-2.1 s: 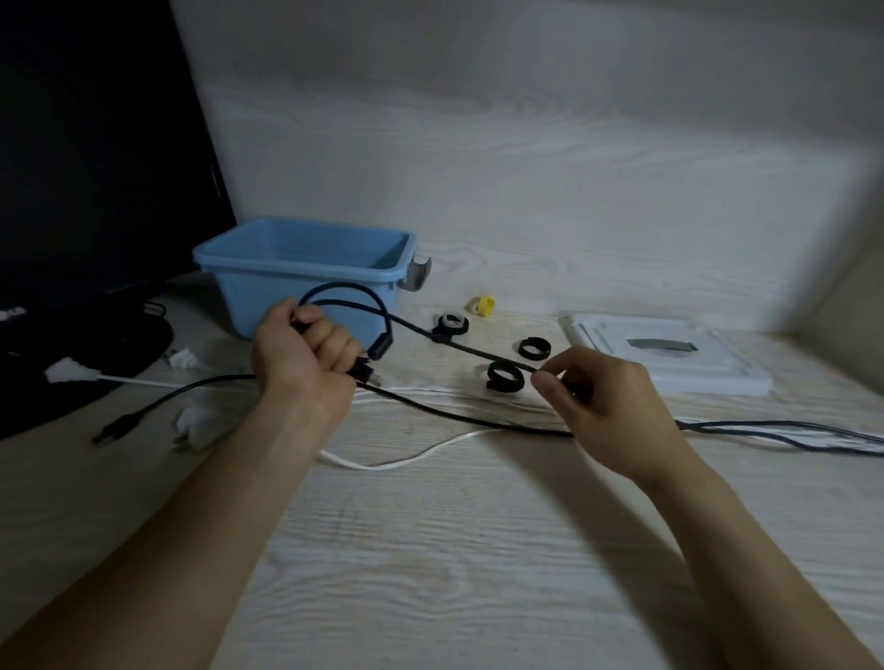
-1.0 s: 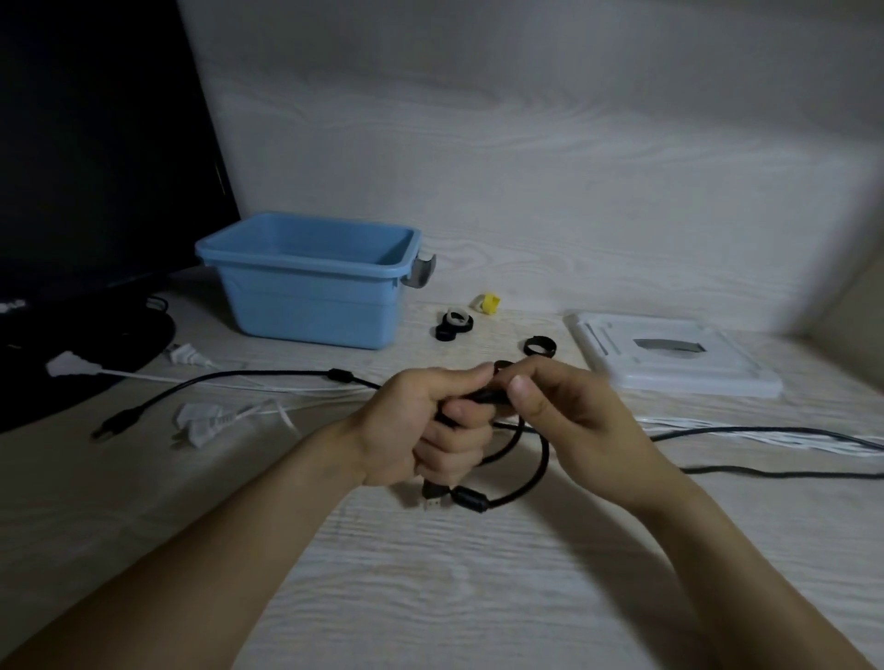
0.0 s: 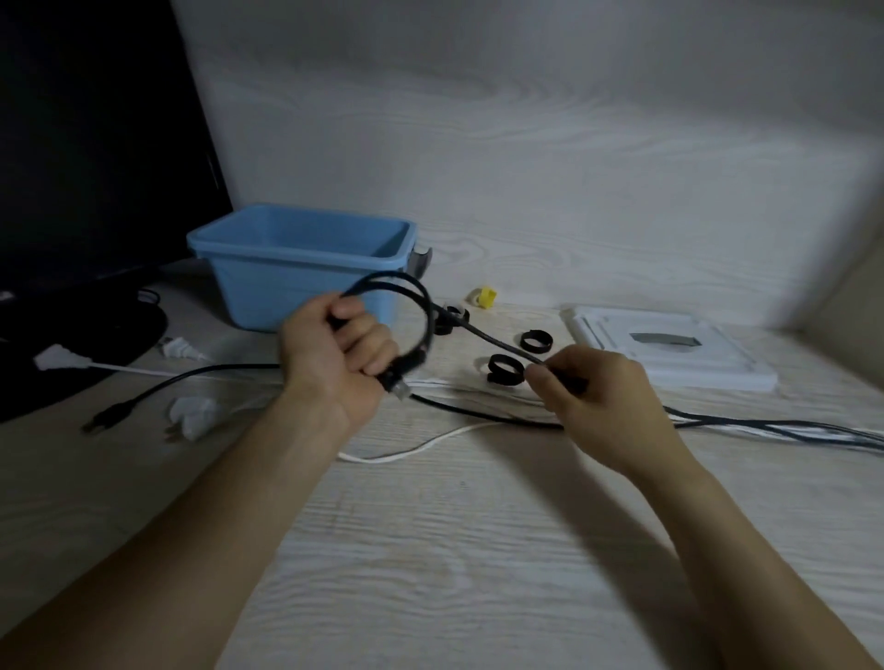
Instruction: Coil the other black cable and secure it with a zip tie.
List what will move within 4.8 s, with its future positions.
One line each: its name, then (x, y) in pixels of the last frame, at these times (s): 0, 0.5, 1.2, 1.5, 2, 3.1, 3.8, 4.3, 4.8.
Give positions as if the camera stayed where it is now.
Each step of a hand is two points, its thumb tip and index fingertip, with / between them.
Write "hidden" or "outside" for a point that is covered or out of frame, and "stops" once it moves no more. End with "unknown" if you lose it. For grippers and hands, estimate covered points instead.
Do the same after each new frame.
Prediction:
black USB cable: (389, 321) (357, 327) (482, 413) (483, 420) (403, 334) (394, 321) (316, 292) (431, 377) (453, 396)
left hand: (348, 298)/(344, 315) (317, 297)/(342, 306) (483, 343)/(483, 415) (476, 341)/(459, 388) (365, 290)/(362, 314) (339, 278)/(350, 316) (262, 284)/(269, 290) (451, 350)/(433, 395) (430, 333)/(417, 382)
right hand: (531, 366)/(540, 389) (489, 394)/(476, 390) (507, 356)/(512, 362) (507, 364)/(480, 387) (516, 360)/(525, 388) (474, 385)/(489, 395) (483, 381)/(495, 377) (451, 369)/(452, 360) (479, 355)/(462, 382)

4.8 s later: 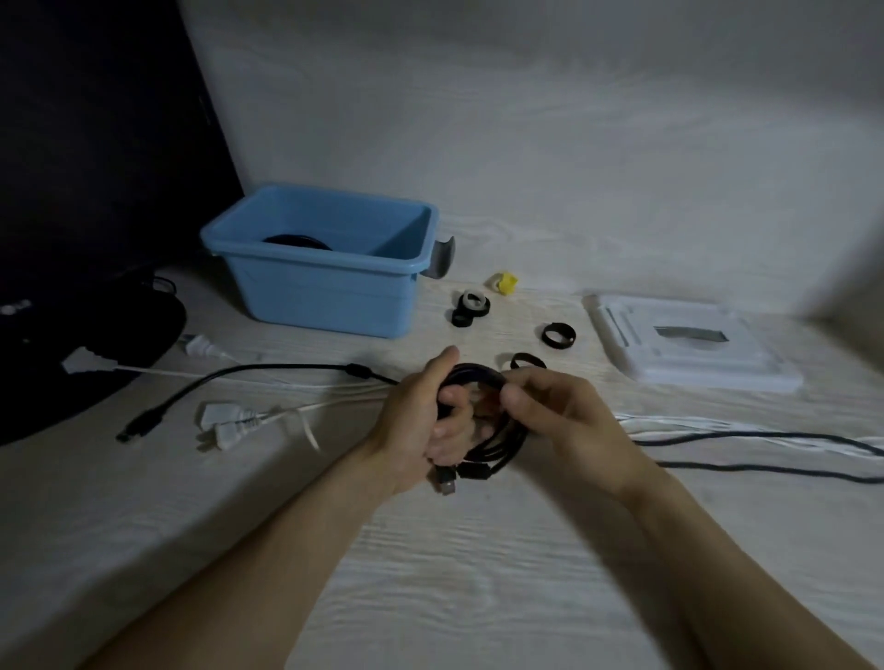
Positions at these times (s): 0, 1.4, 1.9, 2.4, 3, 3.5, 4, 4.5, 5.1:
black USB cable: (481, 417) (415, 370) (468, 388) (478, 449) (393, 347) (391, 353) (393, 346) (495, 454) (491, 428)
left hand: (457, 348)/(445, 404) (391, 303)/(415, 334) (488, 381)/(478, 418) (497, 392)/(444, 436) (339, 308)/(347, 351) (374, 298)/(388, 311) (420, 329)/(420, 344) (501, 397)/(471, 458) (484, 352)/(496, 407)
right hand: (510, 381)/(489, 399) (451, 446)/(465, 459) (467, 438)/(463, 433) (509, 397)/(514, 397) (555, 360)/(564, 389) (484, 419)/(487, 444) (485, 416)/(488, 452) (512, 402)/(500, 367) (504, 372)/(503, 409)

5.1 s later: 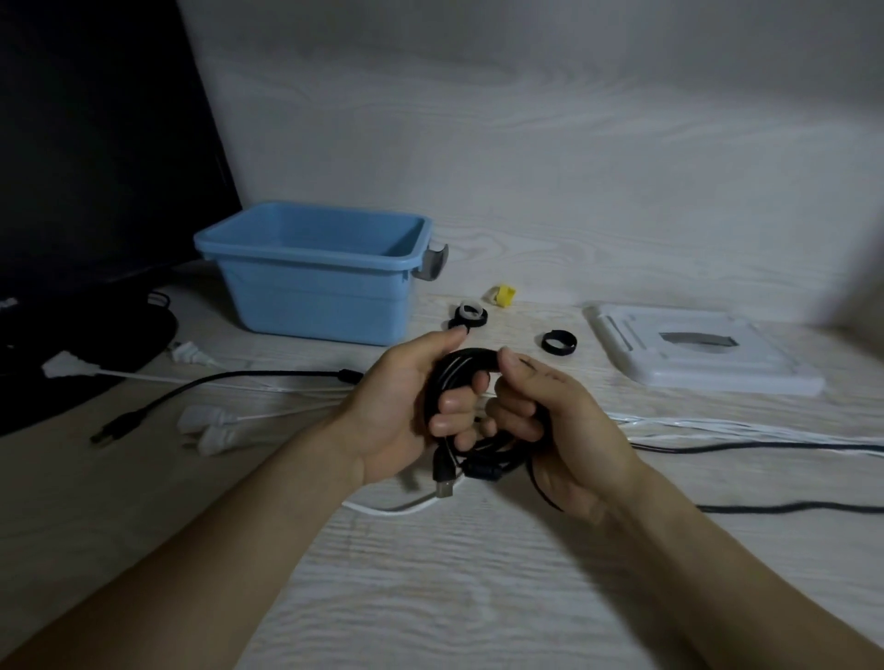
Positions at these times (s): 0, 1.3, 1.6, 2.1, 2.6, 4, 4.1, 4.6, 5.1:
black USB cable: (483, 412) (389, 333) (379, 336) (461, 377) (443, 379) (442, 372) (446, 420) (447, 445) (475, 437)
left hand: (475, 332)/(488, 389) (346, 303)/(358, 321) (337, 291)/(369, 309) (474, 380)/(456, 420) (472, 389)/(432, 405) (460, 371)/(446, 400) (469, 365)/(430, 427) (465, 366)/(417, 416) (473, 347)/(445, 403)
right hand: (495, 351)/(495, 387) (517, 371)/(523, 384) (433, 439)/(461, 460) (454, 406)/(477, 409) (499, 396)/(526, 397) (448, 423)/(437, 410) (450, 425)/(452, 413) (459, 403)/(455, 394) (482, 359)/(455, 394)

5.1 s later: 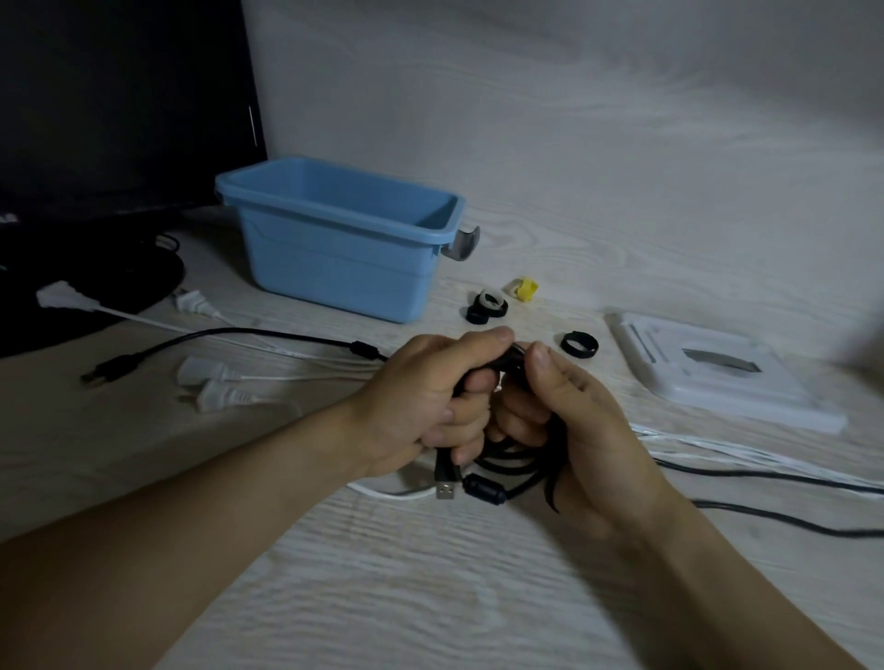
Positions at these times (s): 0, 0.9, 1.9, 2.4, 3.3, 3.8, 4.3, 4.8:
black USB cable: (504, 428) (460, 357) (416, 294) (487, 390) (507, 411) (498, 414) (414, 318) (482, 350)
left hand: (516, 332)/(477, 388) (437, 286)/(416, 337) (458, 306)/(455, 308) (526, 378)/(475, 420) (510, 320)/(498, 381) (498, 321)/(466, 366) (381, 263)/(393, 283) (509, 365)/(496, 376)
right hand: (524, 345)/(485, 380) (555, 344)/(545, 399) (501, 398)/(483, 386) (514, 389)/(525, 381) (541, 348)/(515, 395) (523, 342)/(494, 374) (526, 379)/(516, 369) (478, 407)/(505, 389)

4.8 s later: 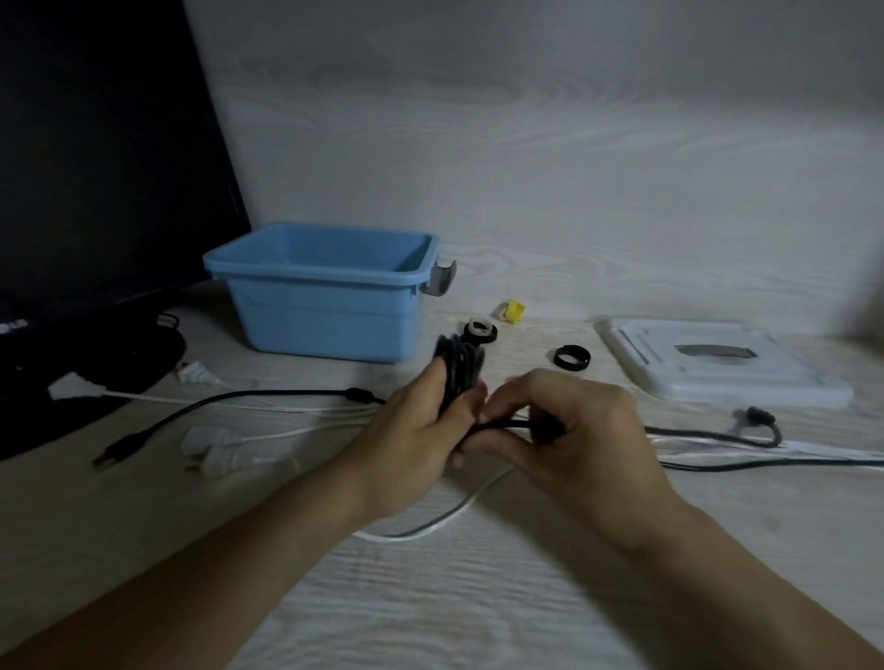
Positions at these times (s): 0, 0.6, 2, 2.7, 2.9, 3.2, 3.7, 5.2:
black USB cable: (461, 380) (465, 415) (476, 398) (502, 435) (485, 448) (502, 480) (492, 455) (391, 374)
black hook-and-loop cable tie: (572, 358) (572, 358) (572, 358) (572, 358) (572, 358) (572, 358) (572, 358) (546, 359)
left hand: (488, 391)/(482, 402) (455, 342)/(417, 408) (498, 400)/(500, 415) (489, 350)/(475, 412) (501, 378)/(509, 427) (515, 387)/(501, 428) (493, 373)/(471, 411) (356, 319)/(366, 367)
right hand: (465, 436)/(488, 415) (528, 371)/(524, 380) (466, 451)/(496, 419) (521, 369)/(466, 355) (517, 363)/(473, 373) (497, 368)/(488, 420) (533, 356)/(491, 402) (552, 365)/(557, 363)

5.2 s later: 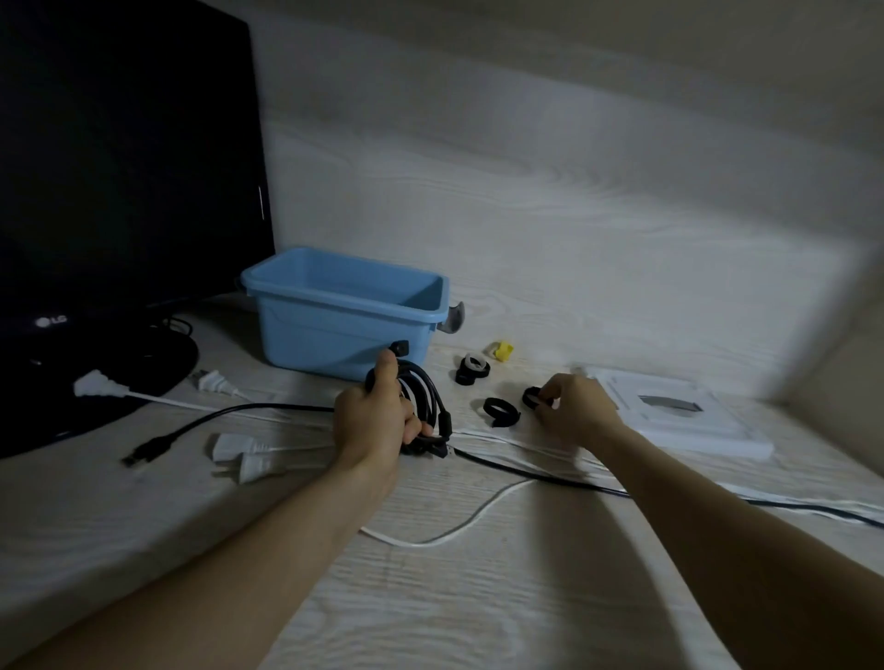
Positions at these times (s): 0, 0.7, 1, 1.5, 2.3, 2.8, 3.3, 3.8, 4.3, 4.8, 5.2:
black USB cable: (417, 401) (432, 402) (458, 395) (468, 404) (456, 402) (449, 405) (471, 421) (470, 428) (468, 430) (461, 431) (474, 428)
black hook-and-loop cable tie: (535, 398) (471, 382) (499, 408) (508, 419) (487, 425) (502, 405) (501, 426) (500, 424) (501, 426) (498, 433) (510, 412)
left hand: (390, 349)/(397, 393) (420, 348)/(424, 395) (490, 387)/(479, 423) (479, 428)/(471, 430) (468, 400)/(458, 422) (479, 401)/(463, 411) (488, 376)/(464, 424) (477, 416)/(479, 429) (495, 433)/(490, 414) (496, 424)/(479, 419) (480, 389)/(466, 429)
right hand: (540, 404)/(543, 402) (475, 372)/(470, 396) (506, 385)/(478, 428) (516, 389)/(487, 433) (487, 423)/(478, 435) (503, 407)/(485, 404) (491, 419)/(477, 437) (505, 418)/(492, 433) (495, 435)/(483, 436) (493, 445)/(503, 434) (495, 414)/(513, 429)

